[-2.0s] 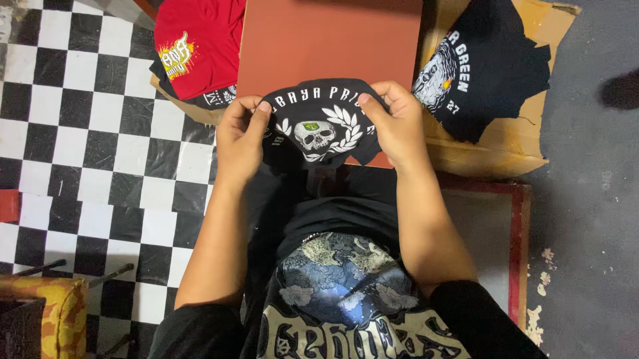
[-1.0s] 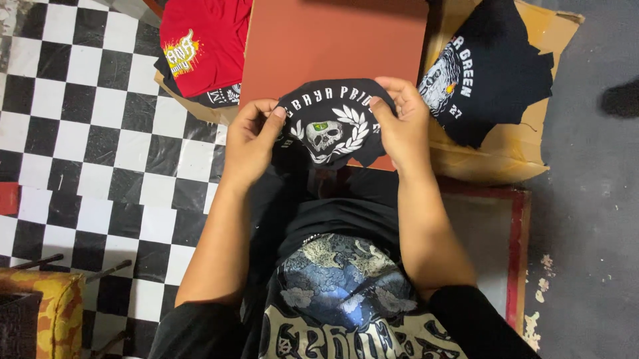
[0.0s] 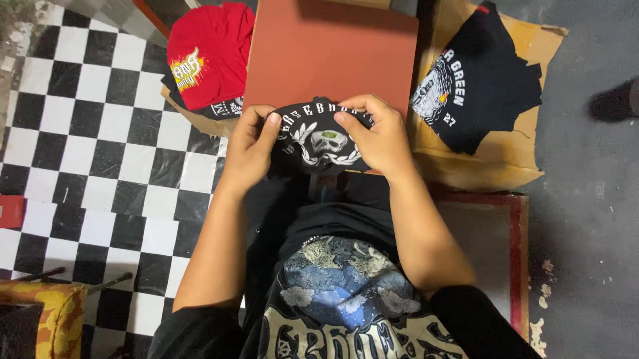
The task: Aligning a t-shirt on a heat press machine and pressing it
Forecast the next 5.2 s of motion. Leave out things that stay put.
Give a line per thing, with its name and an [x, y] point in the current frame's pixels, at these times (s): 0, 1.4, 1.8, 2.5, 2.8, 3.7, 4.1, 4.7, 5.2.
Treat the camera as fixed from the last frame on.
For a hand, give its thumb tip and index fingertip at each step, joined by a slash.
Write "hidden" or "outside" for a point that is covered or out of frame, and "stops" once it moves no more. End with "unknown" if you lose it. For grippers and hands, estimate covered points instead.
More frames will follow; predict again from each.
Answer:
black t-shirt with skull and laurel print: [319, 138] [324, 88] [322, 87] [318, 99] [314, 98] [317, 94] [320, 94] [317, 100] [313, 100]
left hand: [275, 116]/[280, 115] [286, 74]/[280, 72] [283, 75]/[276, 72] [279, 82]/[270, 76] [267, 69]/[262, 65] [267, 70]/[259, 57] [269, 71]/[267, 65] [262, 64]/[262, 70] [289, 72]/[291, 63]
right hand: [338, 115]/[340, 104] [356, 75]/[356, 49] [371, 67]/[372, 47] [367, 71]/[369, 62] [367, 76]/[371, 66] [378, 65]/[382, 49] [380, 62]/[383, 48] [376, 67]/[374, 55] [329, 90]/[326, 67]

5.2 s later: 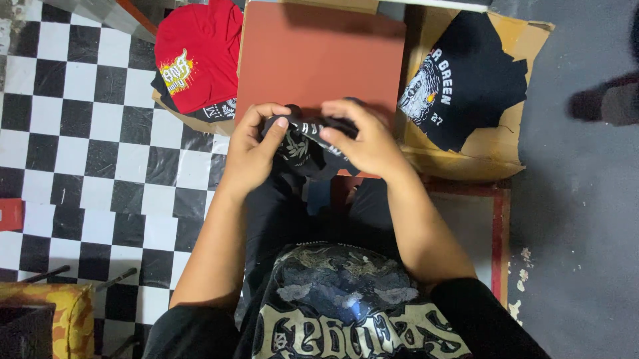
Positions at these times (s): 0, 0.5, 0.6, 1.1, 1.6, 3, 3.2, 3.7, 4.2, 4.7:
left hand: [286, 121]/[288, 111] [294, 132]/[291, 122] [288, 126]/[288, 122] [288, 126]/[290, 127] [289, 130]/[292, 125] [310, 140]/[302, 127] [297, 133]/[297, 131] [302, 135]/[295, 132] [294, 128]/[291, 125] [270, 114]/[275, 112]
right hand: [324, 132]/[321, 110] [333, 117]/[333, 108] [332, 119]/[334, 106] [333, 115]/[334, 111] [338, 113]/[337, 111] [324, 131]/[327, 130] [335, 119]/[336, 121] [339, 118]/[336, 119] [334, 116]/[333, 117] [338, 129]/[343, 117]

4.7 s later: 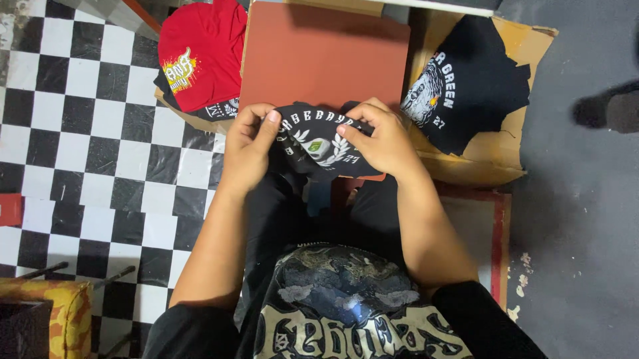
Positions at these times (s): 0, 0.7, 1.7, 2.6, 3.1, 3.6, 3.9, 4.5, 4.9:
left hand: [274, 114]/[279, 112] [274, 113]/[275, 113] [285, 117]/[290, 115] [275, 113]/[274, 107] [315, 129]/[319, 125] [286, 116]/[290, 117] [293, 117]/[294, 118] [304, 122]/[302, 122] [289, 116]/[286, 113]
right hand: [341, 130]/[346, 119] [343, 118]/[343, 116] [334, 131]/[344, 99] [357, 122]/[349, 106] [341, 121]/[343, 112] [323, 132]/[328, 122] [332, 124]/[334, 119] [322, 137]/[328, 126] [332, 122]/[330, 120]

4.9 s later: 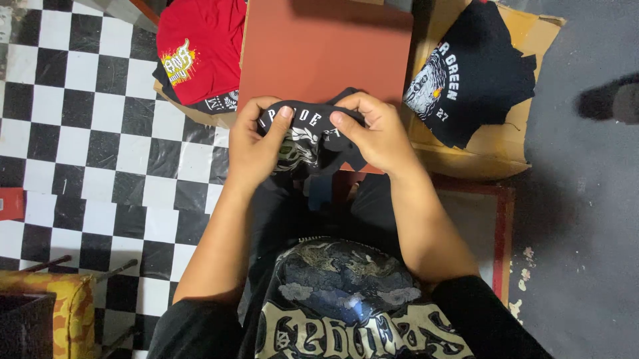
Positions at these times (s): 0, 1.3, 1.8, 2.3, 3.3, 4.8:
black t-shirt with skull and laurel print: [312, 136] [322, 135] stops
left hand: [288, 108]/[285, 104] [301, 118]/[301, 115] [298, 115]/[304, 117] [304, 116]/[309, 113] [312, 124]/[302, 106] [304, 140]/[295, 120]
right hand: [332, 114]/[330, 112] [350, 102]/[348, 104] [351, 106]/[349, 107] [338, 110]/[335, 110] [343, 100]/[343, 93] [351, 110]/[344, 94]

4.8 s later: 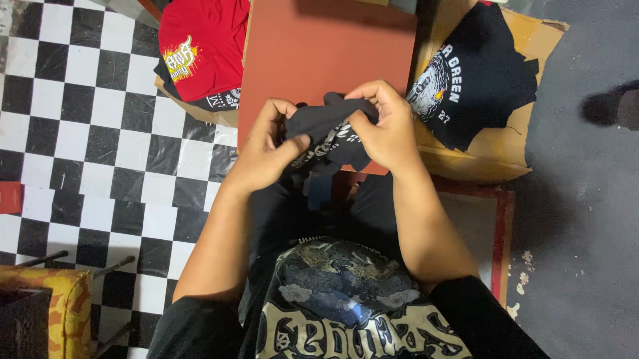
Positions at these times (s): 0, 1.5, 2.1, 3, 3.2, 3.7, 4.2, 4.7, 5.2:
black t-shirt with skull and laurel print: [326, 136] [321, 137] [309, 137] [317, 126] [315, 126] [328, 131] [326, 130] [319, 127] [314, 126]
left hand: [306, 141]/[298, 121] [324, 143]/[299, 86] [290, 140]/[278, 119] [285, 128]/[269, 112] [273, 127]/[259, 110] [284, 148]/[268, 121] [263, 132]/[262, 122] [254, 109]/[249, 91] [232, 96]/[236, 91]
right hand: [354, 111]/[348, 95] [342, 120]/[338, 104] [320, 145]/[317, 112] [353, 123]/[366, 73] [352, 116]/[361, 76] [394, 85]/[405, 70] [399, 86]/[402, 82] [395, 86]/[396, 81] [391, 88]/[393, 83]

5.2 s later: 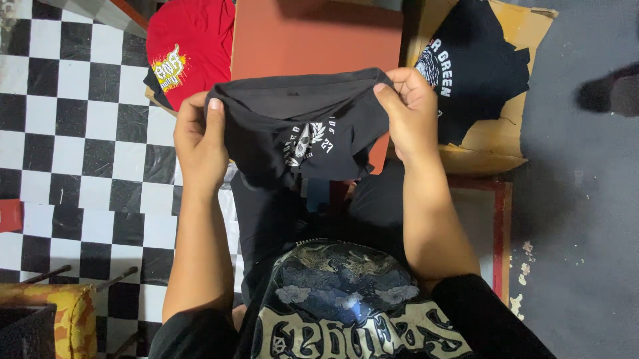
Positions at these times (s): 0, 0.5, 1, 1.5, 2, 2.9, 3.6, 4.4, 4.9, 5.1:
black t-shirt with skull and laurel print: [300, 128] [315, 138] [313, 134] [319, 116] [311, 146] [293, 136] [302, 133] [313, 103] [314, 104] [313, 92]
left hand: [215, 102]/[219, 96] [320, 125]/[304, 80] [298, 102]/[296, 93] [240, 98]/[237, 93] [296, 128]/[285, 109] [241, 103]/[240, 91] [232, 106]/[229, 90] [263, 134]/[230, 114] [251, 125]/[232, 109] [249, 115]/[232, 101]
right hand: [376, 85]/[378, 79] [326, 113]/[326, 95] [316, 138]/[324, 89] [399, 60]/[394, 57] [312, 123]/[303, 85] [315, 152]/[327, 120] [378, 118]/[372, 105] [352, 136]/[376, 114] [357, 134]/[376, 115] [358, 123]/[377, 104]

